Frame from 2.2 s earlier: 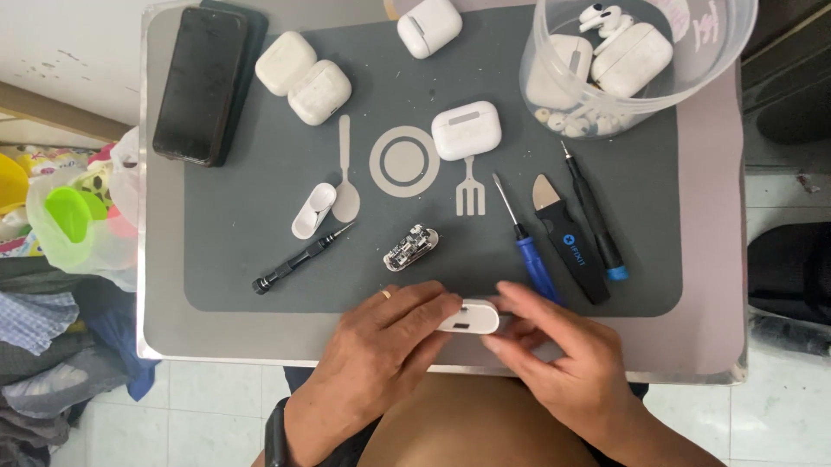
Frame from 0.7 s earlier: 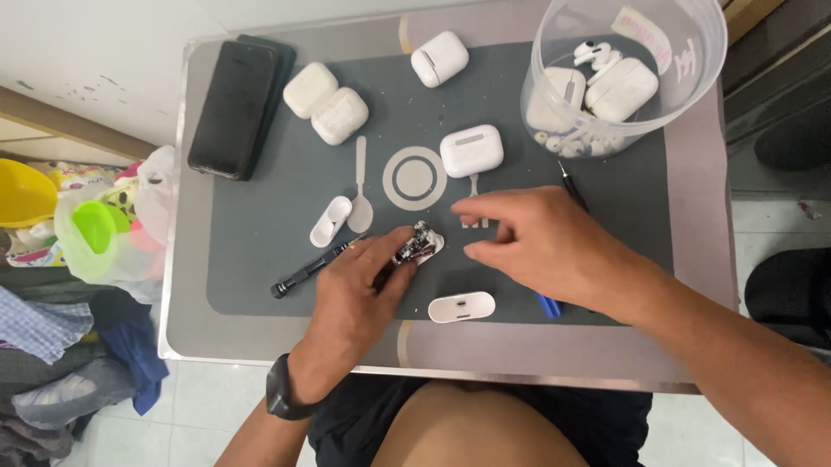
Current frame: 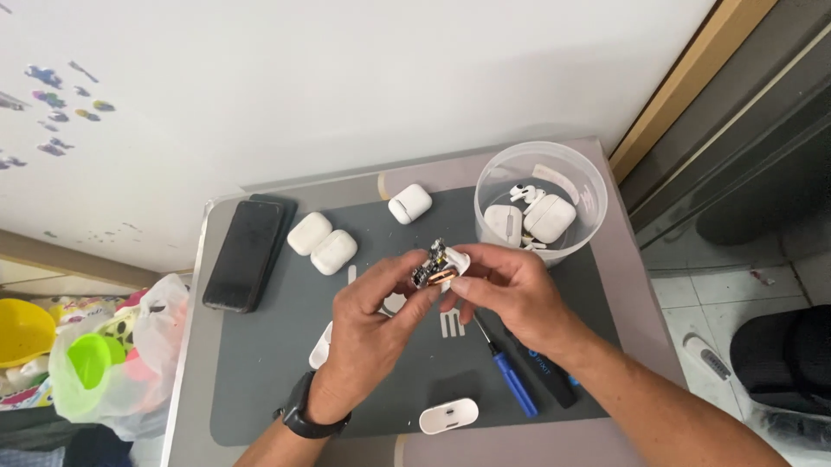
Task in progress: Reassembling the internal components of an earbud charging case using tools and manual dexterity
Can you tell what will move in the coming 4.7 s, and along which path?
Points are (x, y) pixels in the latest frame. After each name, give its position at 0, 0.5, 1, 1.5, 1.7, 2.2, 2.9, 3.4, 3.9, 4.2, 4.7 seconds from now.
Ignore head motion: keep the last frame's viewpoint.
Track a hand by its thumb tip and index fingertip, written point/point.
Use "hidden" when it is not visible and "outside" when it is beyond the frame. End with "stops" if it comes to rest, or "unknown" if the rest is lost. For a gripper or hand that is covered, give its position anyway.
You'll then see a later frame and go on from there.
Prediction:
charging case inner assembly with circuit board and coil: (440, 266) (445, 280) (442, 288) (438, 285) (436, 286) (438, 287) (436, 289) (435, 290) (436, 290) (435, 290) (440, 294)
left hand: (433, 293)/(426, 256) (429, 299)/(429, 276) (427, 309)/(429, 274) (423, 319)/(422, 270) (432, 320)/(423, 267) (428, 316)/(425, 274) (420, 311)/(421, 285) (418, 309)/(423, 290) (418, 308)/(420, 288) (414, 306)/(412, 289) (418, 313)/(422, 296)
right hand: (453, 284)/(436, 263) (458, 296)/(443, 273) (460, 302)/(451, 266) (458, 291)/(451, 261) (462, 294)/(451, 265) (462, 294)/(450, 260) (452, 298)/(437, 271) stops

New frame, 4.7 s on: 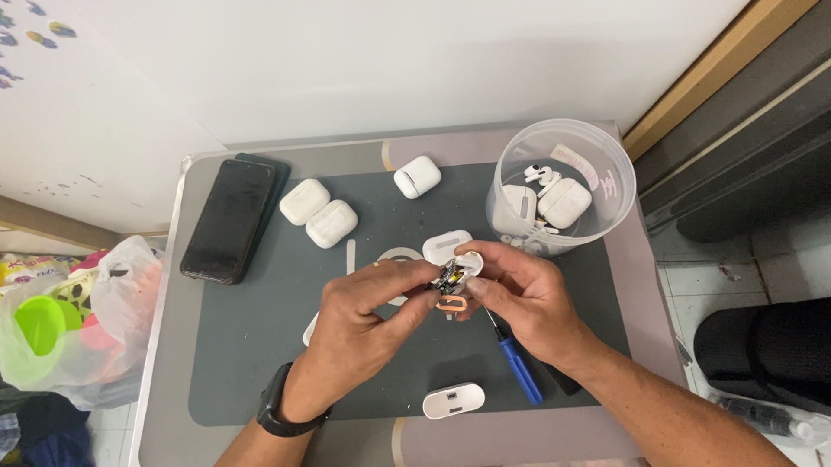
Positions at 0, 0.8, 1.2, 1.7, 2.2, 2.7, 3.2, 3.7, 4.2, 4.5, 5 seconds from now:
left hand: (433, 295)/(439, 278) (441, 293)/(444, 276) (449, 300)/(449, 277) (442, 292)/(449, 274) (426, 272)/(437, 259) (429, 282)/(437, 260) (451, 297)/(444, 257) (444, 287)/(443, 263) (445, 289)/(436, 273) stops
right hand: (470, 284)/(454, 254) (470, 283)/(454, 254) (471, 285)/(454, 255) (471, 286)/(453, 256) (465, 280)/(453, 253) (466, 279)/(449, 258) (470, 273)/(465, 242) (463, 281)/(460, 251) (468, 282)/(456, 257) stops

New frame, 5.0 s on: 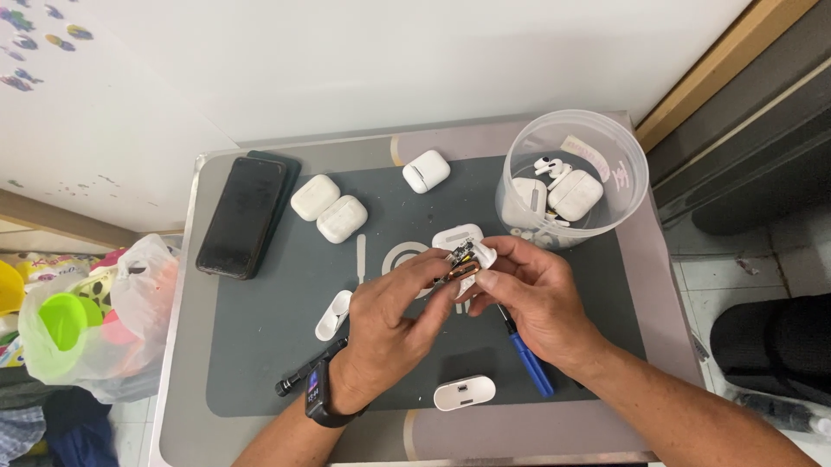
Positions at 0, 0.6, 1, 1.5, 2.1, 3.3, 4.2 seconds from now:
left hand: (456, 283)/(450, 268) (458, 283)/(455, 264) (472, 300)/(461, 255) (449, 285)/(459, 258) (472, 298)/(460, 256) (461, 285)/(450, 250) (459, 288)/(451, 252)
right hand: (481, 274)/(467, 251) (480, 271)/(467, 245) (493, 257)/(476, 243) (491, 264)/(472, 236) (491, 259)/(472, 233) (481, 274)/(486, 267) (496, 269)/(484, 262)

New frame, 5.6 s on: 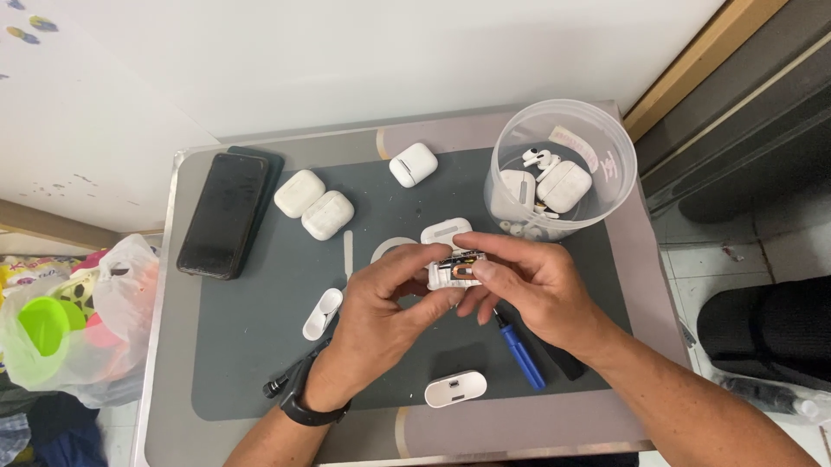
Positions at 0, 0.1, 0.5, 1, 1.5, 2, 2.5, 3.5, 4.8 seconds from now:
charging case inner assembly with circuit board and coil: (456, 270) (455, 270) (464, 277) (461, 279) (462, 281) (461, 288) (470, 283) (450, 279) (455, 272)
left hand: (457, 294)/(455, 253) (457, 293)/(458, 256) (462, 299)/(456, 260) (466, 301)/(459, 262) (468, 305)/(453, 264) (462, 303)/(456, 270) (459, 296)/(458, 270) (460, 296)/(446, 262) (441, 285)/(444, 263)
right hand: (478, 269)/(453, 240) (476, 272)/(452, 241) (483, 267)/(457, 250) (480, 269)/(462, 254) (475, 279)/(460, 257) (467, 292)/(458, 252) (459, 297)/(473, 250) (469, 291)/(457, 246) (465, 291)/(458, 252)

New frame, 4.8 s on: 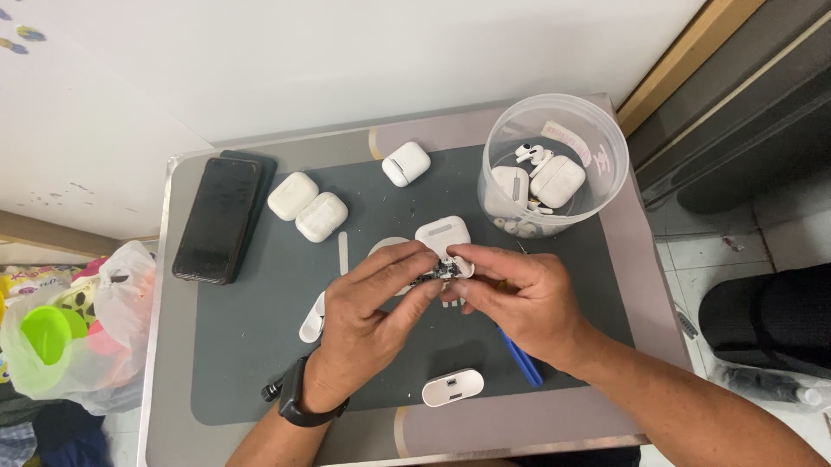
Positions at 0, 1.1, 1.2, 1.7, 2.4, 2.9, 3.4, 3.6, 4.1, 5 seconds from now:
charging case inner assembly with circuit board and coil: (448, 271) (449, 272) (450, 272) (449, 270) (448, 271) (445, 283) (450, 294) (448, 296) (454, 263) (444, 278)
left hand: (433, 284)/(436, 263) (429, 281)/(438, 261) (431, 282)/(441, 262) (429, 277)/(438, 262) (452, 320)/(446, 243) (455, 330)/(446, 253) (450, 342)/(454, 259) (425, 308)/(449, 262) (422, 282)/(438, 251) (437, 297)/(436, 263)
right hand: (459, 290)/(451, 251) (459, 290)/(452, 253) (461, 289)/(454, 252) (460, 286)/(454, 252) (469, 266)/(447, 249) (470, 269)/(445, 259) (472, 271)/(443, 274) (473, 274)/(438, 264) (476, 265)/(459, 236) (466, 282)/(456, 255)

